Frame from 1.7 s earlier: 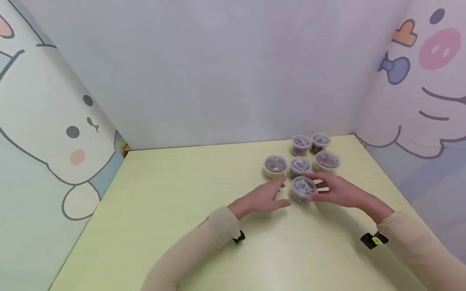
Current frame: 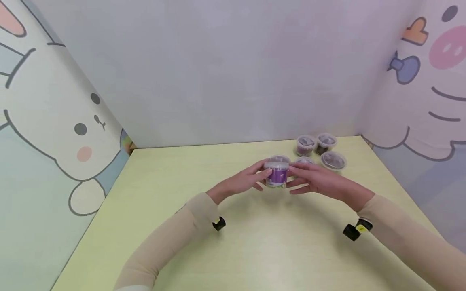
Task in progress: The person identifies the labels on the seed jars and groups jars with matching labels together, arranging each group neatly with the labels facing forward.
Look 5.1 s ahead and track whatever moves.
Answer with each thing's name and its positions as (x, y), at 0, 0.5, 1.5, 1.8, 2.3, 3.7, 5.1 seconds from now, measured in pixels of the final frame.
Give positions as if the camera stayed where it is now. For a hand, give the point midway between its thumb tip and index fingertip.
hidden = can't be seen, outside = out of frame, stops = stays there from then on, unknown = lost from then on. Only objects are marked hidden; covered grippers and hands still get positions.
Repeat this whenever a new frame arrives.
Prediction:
small seed jar with purple label: (277, 174) (244, 166) (237, 162) (239, 160) (238, 160) (233, 158) (199, 154)
left hand: (272, 165) (240, 161) (234, 160) (233, 159) (232, 158) (228, 158) (191, 148)
right hand: (290, 168) (254, 159) (245, 158) (246, 157) (245, 154) (240, 154) (203, 150)

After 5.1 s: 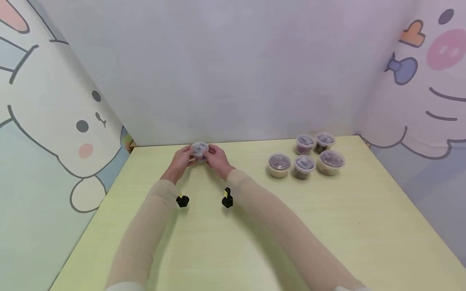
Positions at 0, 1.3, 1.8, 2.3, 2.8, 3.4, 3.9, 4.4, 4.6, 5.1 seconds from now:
left hand: (192, 146) (189, 145) (190, 144) (186, 139) (214, 137) (257, 159) (272, 164) stops
right hand: (203, 148) (202, 146) (204, 146) (213, 141) (238, 140) (278, 158) (288, 164) (286, 164) stops

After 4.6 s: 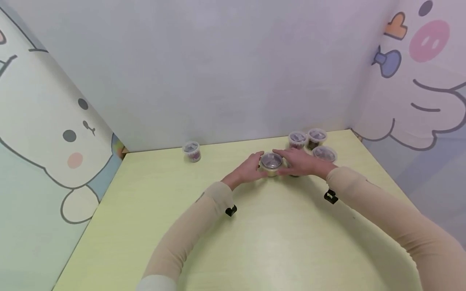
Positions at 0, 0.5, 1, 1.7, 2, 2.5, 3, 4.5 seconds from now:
wide seed jar with yellow label: (272, 164) (271, 164) (271, 164) (271, 164) (270, 165) (262, 161) (250, 158) (239, 163)
left hand: (267, 163) (267, 163) (266, 163) (266, 163) (265, 163) (257, 161) (245, 158) (232, 165)
right hand: (277, 162) (276, 163) (276, 163) (276, 164) (275, 164) (267, 160) (257, 157) (248, 160)

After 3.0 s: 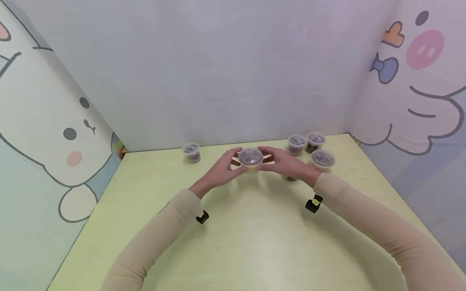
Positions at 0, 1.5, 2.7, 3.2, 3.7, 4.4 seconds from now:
wide seed jar with yellow label: (250, 159) (239, 164) stops
left hand: (245, 159) (232, 166) (235, 165) (235, 165) (236, 162) (233, 160)
right hand: (257, 158) (248, 161) stops

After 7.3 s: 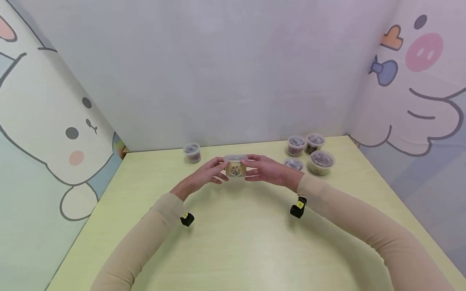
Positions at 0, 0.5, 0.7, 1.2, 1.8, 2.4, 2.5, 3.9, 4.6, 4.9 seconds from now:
wide seed jar with yellow label: (234, 166) (232, 166) (230, 167) (220, 168) (197, 173) (186, 182) (185, 183) stops
left hand: (228, 164) (224, 164) (222, 165) (210, 165) (188, 167) (177, 173) (177, 174) (176, 178) (176, 177) (183, 166)
right hand: (243, 161) (239, 161) (237, 161) (227, 163) (200, 171) (187, 180) (186, 180) (185, 181) (186, 182) (202, 178)

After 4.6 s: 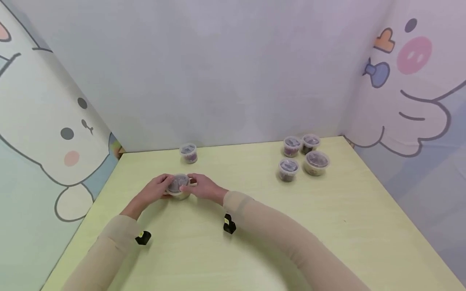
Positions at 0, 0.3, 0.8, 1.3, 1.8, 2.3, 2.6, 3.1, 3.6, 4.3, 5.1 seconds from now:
small jar of dark seeds: (288, 169) (288, 169) (288, 169) (288, 169) (290, 167) (289, 167) (290, 167) (290, 167) (288, 167) (272, 165) (260, 162)
left hand: (172, 177) (179, 167) (235, 163) (279, 165) (286, 166) (288, 165) (288, 166) (288, 166) (285, 166) (270, 163) (257, 161)
right hand: (182, 183) (198, 178) (265, 155) (291, 158) (294, 167) (293, 168) (294, 168) (295, 168) (293, 169) (278, 166) (266, 164)

